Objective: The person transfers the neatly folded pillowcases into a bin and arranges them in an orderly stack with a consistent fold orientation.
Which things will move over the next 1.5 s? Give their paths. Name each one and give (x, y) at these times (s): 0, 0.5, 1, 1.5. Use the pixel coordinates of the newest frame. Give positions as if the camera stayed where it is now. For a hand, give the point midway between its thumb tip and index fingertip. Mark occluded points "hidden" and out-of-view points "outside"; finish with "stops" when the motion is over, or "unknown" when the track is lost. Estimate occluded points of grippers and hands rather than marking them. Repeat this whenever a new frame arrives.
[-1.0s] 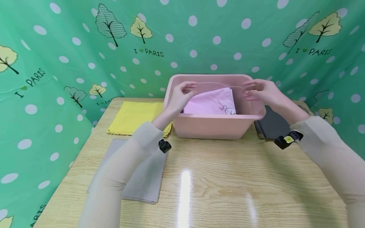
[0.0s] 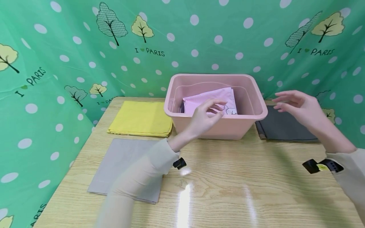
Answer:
left hand: (224, 108) (242, 125) (254, 138) (258, 141)
right hand: (275, 98) (287, 110) (296, 118) (302, 120)

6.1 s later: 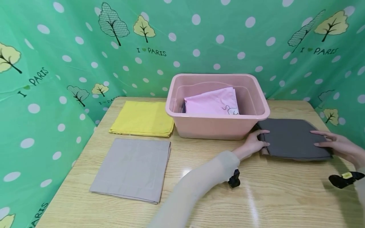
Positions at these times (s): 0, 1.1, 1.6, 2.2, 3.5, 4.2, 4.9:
dark gray folded pillowcase: (292, 138) (299, 150) (303, 158) (296, 161) (264, 158) (251, 157) (243, 156)
left hand: (270, 138) (274, 153) (274, 160) (264, 162) (230, 161) (214, 160) (206, 163)
right hand: (312, 135) (325, 147) unknown

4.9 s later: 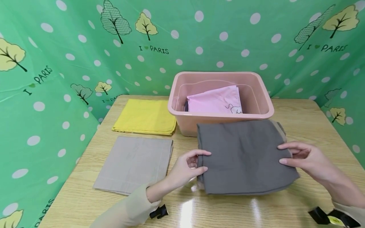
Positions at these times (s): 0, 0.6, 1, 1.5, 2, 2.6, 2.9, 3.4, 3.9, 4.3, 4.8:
dark gray folded pillowcase: (245, 156) (240, 152) (238, 142) (236, 126) (233, 112) (230, 101) (229, 96) (226, 91) (224, 89) (222, 89) (220, 91)
left hand: (208, 163) (202, 160) (198, 149) (196, 131) (194, 115) (193, 102) (193, 96) (192, 89) (191, 87) stops
right hand: (280, 155) (278, 156) (278, 145) (276, 128) (269, 112) (264, 99) (261, 93) (257, 87) (253, 84) (248, 83) (245, 86)

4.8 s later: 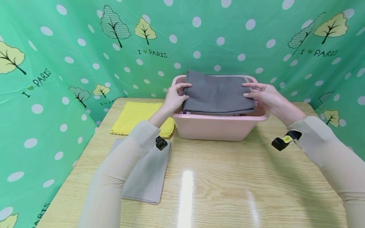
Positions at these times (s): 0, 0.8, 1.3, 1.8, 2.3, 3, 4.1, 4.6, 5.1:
dark gray folded pillowcase: (218, 94) (218, 98) (215, 106) stops
left hand: (188, 90) (188, 91) (182, 95) (174, 108) (160, 118) (137, 129) (113, 142) (108, 146) (106, 150)
right hand: (242, 89) (242, 92) (238, 99) (226, 113) (212, 127) (191, 139) (175, 149) (170, 154) (168, 152)

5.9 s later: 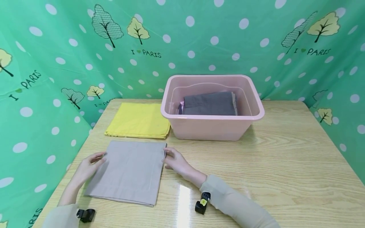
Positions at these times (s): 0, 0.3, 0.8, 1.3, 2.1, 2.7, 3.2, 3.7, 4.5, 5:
light gray folded pillowcase: (128, 171) (128, 171) (127, 171) (128, 171) (133, 170) (141, 169) (149, 169) (158, 169) (171, 169) (180, 169)
left hand: (101, 156) (103, 156) (105, 157) (106, 159) (110, 156) (117, 156) (124, 157) (132, 157) (145, 157) (153, 157)
right hand: (160, 155) (161, 156) (159, 159) (153, 163) (159, 162) (167, 160) (175, 159) (183, 158) (198, 157) (208, 157)

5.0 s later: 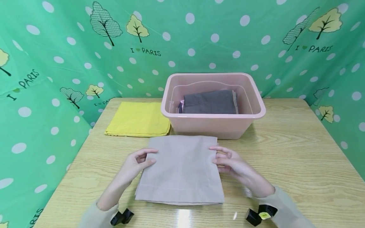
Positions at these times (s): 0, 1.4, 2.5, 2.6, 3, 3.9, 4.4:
light gray folded pillowcase: (181, 168) (199, 166) (205, 151) (206, 148) (207, 136) (211, 118) (211, 109)
left hand: (154, 157) (164, 154) (167, 139) (167, 136) (169, 124) (172, 104) (174, 96)
right hand: (209, 156) (234, 152) (244, 140) (244, 137) (247, 124) (246, 103) (245, 93)

